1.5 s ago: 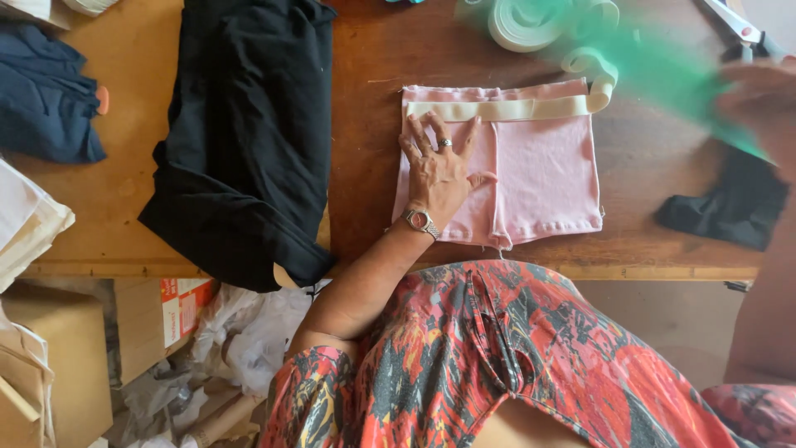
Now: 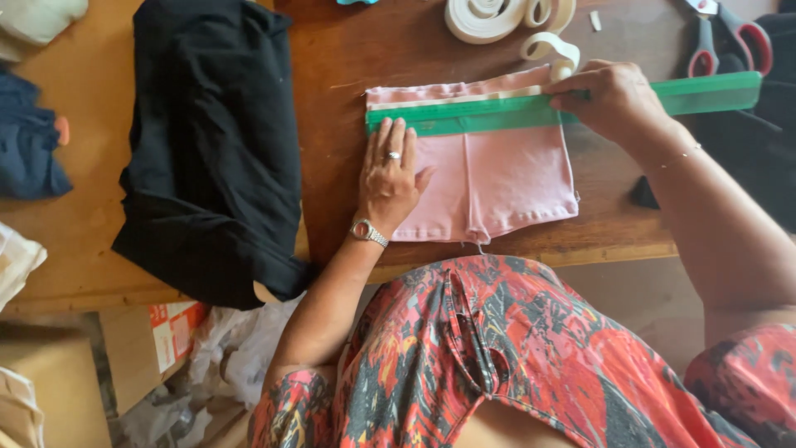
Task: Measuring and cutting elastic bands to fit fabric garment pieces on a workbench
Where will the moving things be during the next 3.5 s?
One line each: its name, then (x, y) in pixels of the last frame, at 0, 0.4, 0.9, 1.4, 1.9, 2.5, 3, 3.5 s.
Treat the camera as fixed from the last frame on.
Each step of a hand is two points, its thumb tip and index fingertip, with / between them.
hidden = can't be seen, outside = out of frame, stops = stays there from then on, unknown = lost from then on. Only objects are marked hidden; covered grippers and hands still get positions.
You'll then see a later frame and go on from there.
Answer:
green plastic ruler: (562, 107) (565, 106) (633, 123) (620, 84) (585, 67) stops
cream elastic band: (504, 95) (504, 95) (499, 106) (504, 105) (490, 113) (481, 106) (476, 87) (486, 101)
scissors with red and gray handles: (711, 17) (711, 17) (711, 17) (711, 17) (711, 17) (705, 12) (540, 198) (502, 161)
left hand: (437, 165)/(411, 131) (438, 153)/(415, 134) (474, 101)/(481, 99) (480, 109)/(478, 100) (472, 125)/(478, 121) (473, 122)/(470, 115) (465, 100)/(465, 93) (479, 122)/(469, 112)
right hand: (553, 101)/(548, 87) (552, 103)/(546, 88) (617, 116)/(613, 110) (621, 61)/(619, 27) (676, 79)/(713, 45) (697, 53)/(749, 17) (551, 238)/(539, 215) (492, 210)/(498, 190)

